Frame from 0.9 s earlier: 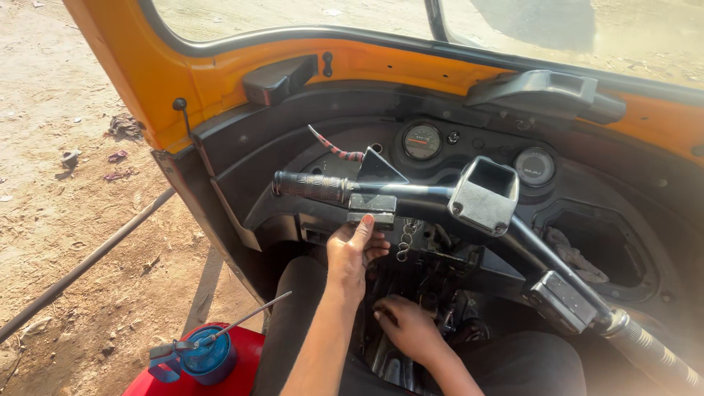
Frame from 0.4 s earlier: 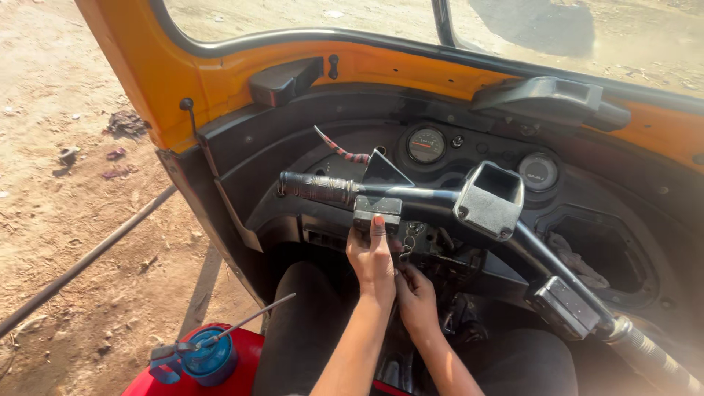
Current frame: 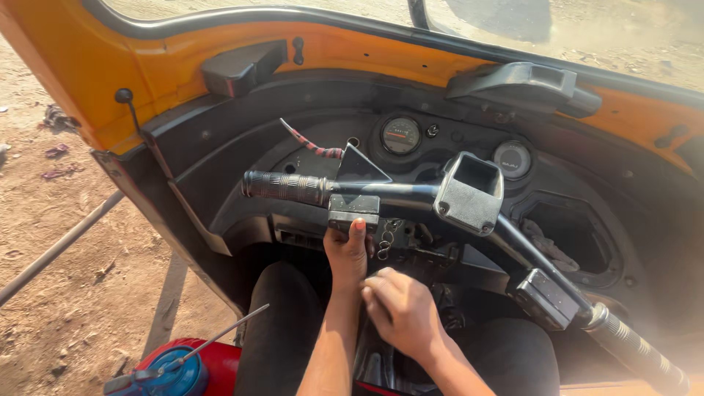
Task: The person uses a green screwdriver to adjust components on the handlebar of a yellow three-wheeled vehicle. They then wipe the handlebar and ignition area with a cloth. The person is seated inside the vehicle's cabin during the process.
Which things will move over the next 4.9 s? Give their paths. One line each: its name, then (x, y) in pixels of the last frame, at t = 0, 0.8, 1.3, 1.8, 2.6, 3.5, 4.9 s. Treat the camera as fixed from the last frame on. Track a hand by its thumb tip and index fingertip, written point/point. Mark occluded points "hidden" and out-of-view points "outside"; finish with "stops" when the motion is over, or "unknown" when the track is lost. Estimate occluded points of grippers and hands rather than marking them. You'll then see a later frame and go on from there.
blue oil can with long spout: (174, 374) (174, 374) (174, 374) (174, 374) (174, 374) (174, 374) (204, 346)
left hand: (359, 217)/(360, 219) (371, 218)/(364, 217) (372, 216)/(365, 212) (370, 217)/(366, 212) (321, 217)/(337, 217) (230, 303)/(204, 293) (152, 337)/(145, 349)
right hand: (370, 293)/(369, 286) (318, 315)/(324, 311) (426, 216)/(431, 203) (564, 212)/(557, 210) (465, 174)/(458, 186) (491, 178)/(470, 176) (406, 295)/(403, 287)

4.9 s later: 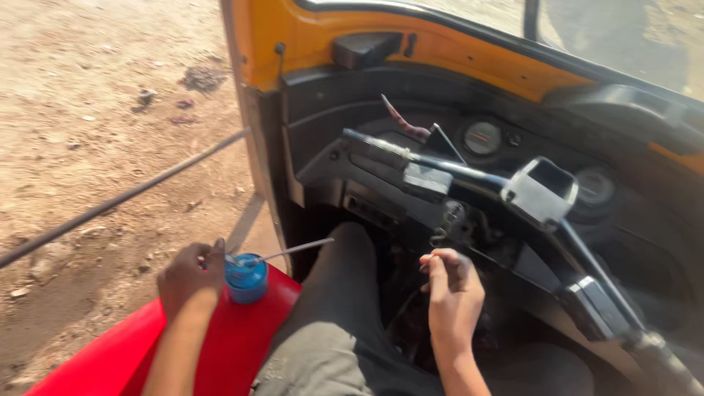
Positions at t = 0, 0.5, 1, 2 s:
left hand: (219, 244)/(209, 255) (198, 253)/(209, 266) (207, 254)/(212, 266) (209, 255)/(212, 266)
right hand: (436, 261)/(434, 254) (340, 233)/(337, 229) stops

